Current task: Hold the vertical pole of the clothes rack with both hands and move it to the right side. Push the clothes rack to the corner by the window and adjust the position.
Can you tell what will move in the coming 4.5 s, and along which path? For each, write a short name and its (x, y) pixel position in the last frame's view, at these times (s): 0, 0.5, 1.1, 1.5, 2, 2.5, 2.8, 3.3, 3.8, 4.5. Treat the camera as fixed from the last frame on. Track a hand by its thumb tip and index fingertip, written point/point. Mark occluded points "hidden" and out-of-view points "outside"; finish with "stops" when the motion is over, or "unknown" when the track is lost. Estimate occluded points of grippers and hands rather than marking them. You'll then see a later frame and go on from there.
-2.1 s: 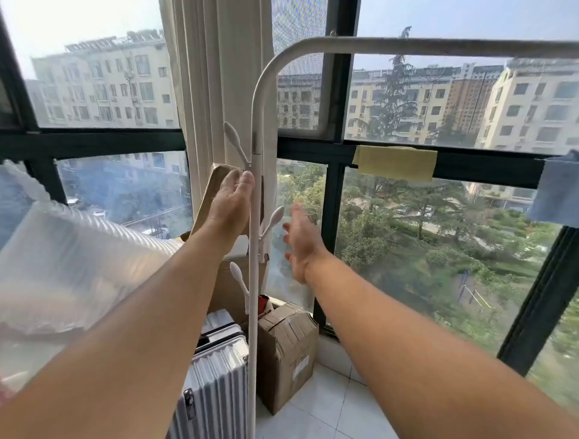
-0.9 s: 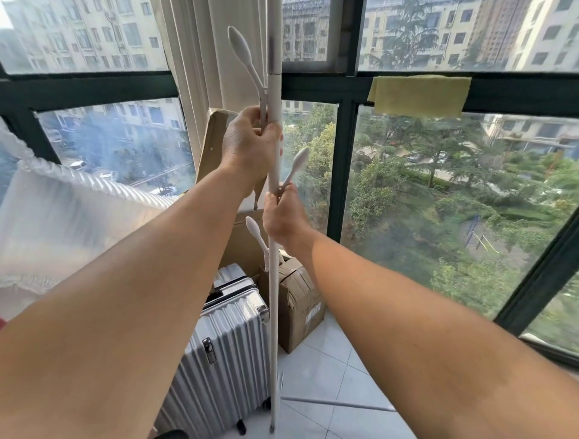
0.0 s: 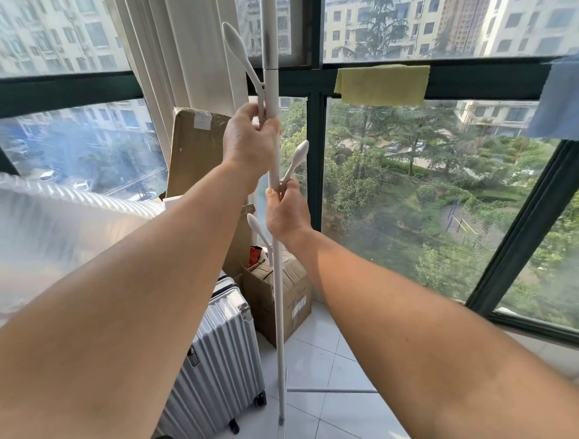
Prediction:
white metal clothes rack: (278, 248) (294, 228) (334, 209) (354, 202) (387, 200) (433, 210) (465, 220) (486, 231) (491, 230) (525, 222)
left hand: (275, 115)/(278, 109) (288, 109)/(290, 103) (334, 102)/(333, 95) (363, 101)/(363, 96) (408, 99)/(408, 99) (472, 101)/(474, 103) (517, 103)/(521, 106) (557, 107)/(552, 115) (577, 114)/(574, 118) outside
right hand: (271, 185)/(271, 187) (284, 171)/(285, 173) (326, 159)/(327, 162) (355, 154)/(356, 157) (394, 153)/(397, 155) (451, 157)/(454, 161) (490, 163)/(489, 168) (520, 175)/(507, 175) (525, 174)/(524, 176) (560, 181)/(562, 178)

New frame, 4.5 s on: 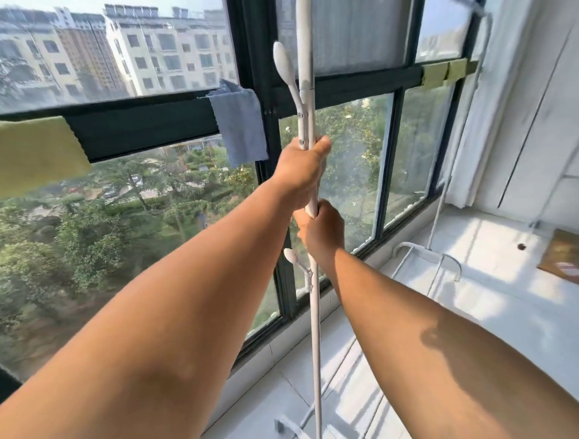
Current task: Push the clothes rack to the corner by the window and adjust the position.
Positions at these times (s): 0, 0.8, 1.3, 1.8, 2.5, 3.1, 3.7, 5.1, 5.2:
white metal clothes rack: (314, 276) (399, 265) (409, 253) (407, 231) (446, 192) (475, 189) (465, 189) (471, 126) (473, 126)
left hand: (329, 143)/(325, 148) (453, 89)/(452, 105) (470, 83)/(460, 104) (464, 85)/(466, 100) (496, 81)/(492, 88) (528, 79)/(528, 80) (509, 88)/(513, 83) (492, 80)/(492, 77) (494, 80)/(493, 77)
right hand: (306, 218)/(303, 213) (413, 185)/(407, 190) (421, 175)/(422, 186) (427, 175)/(430, 180) (455, 143)/(458, 156) (476, 150)/(475, 165) (465, 162)/(461, 169) (461, 134)/(461, 138) (464, 133)/(463, 137)

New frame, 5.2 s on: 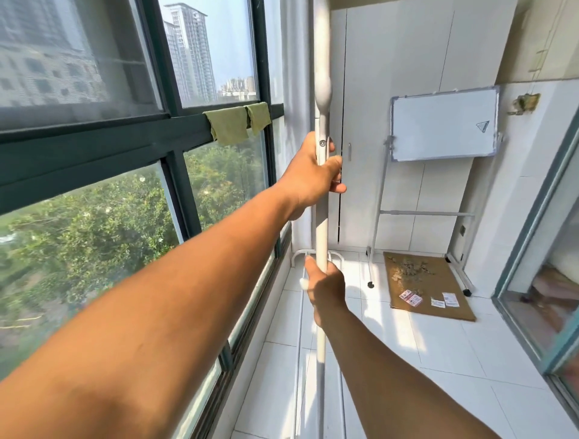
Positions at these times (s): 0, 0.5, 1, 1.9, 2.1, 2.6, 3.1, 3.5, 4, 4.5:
white metal clothes rack: (322, 253) (327, 231) (325, 216) (326, 213) (327, 213) (317, 212) (287, 211) (266, 211) (244, 210) (245, 211)
left hand: (334, 157)/(331, 151) (335, 160)/(335, 147) (322, 159)/(332, 139) (326, 155)/(326, 153) (326, 154)/(326, 140) (314, 156)/(313, 137) (284, 157)/(282, 137) (262, 157)/(259, 136) (241, 157)/(234, 137) (241, 158)/(237, 139)
right hand: (307, 255)/(309, 267) (315, 236)/(314, 243) (316, 221)/(316, 229) (316, 226)/(318, 231) (321, 230)/(319, 229) (310, 225)/(308, 227) (281, 225)/(279, 226) (261, 224)/(259, 225) (241, 224)/(239, 224) (241, 225)/(240, 222)

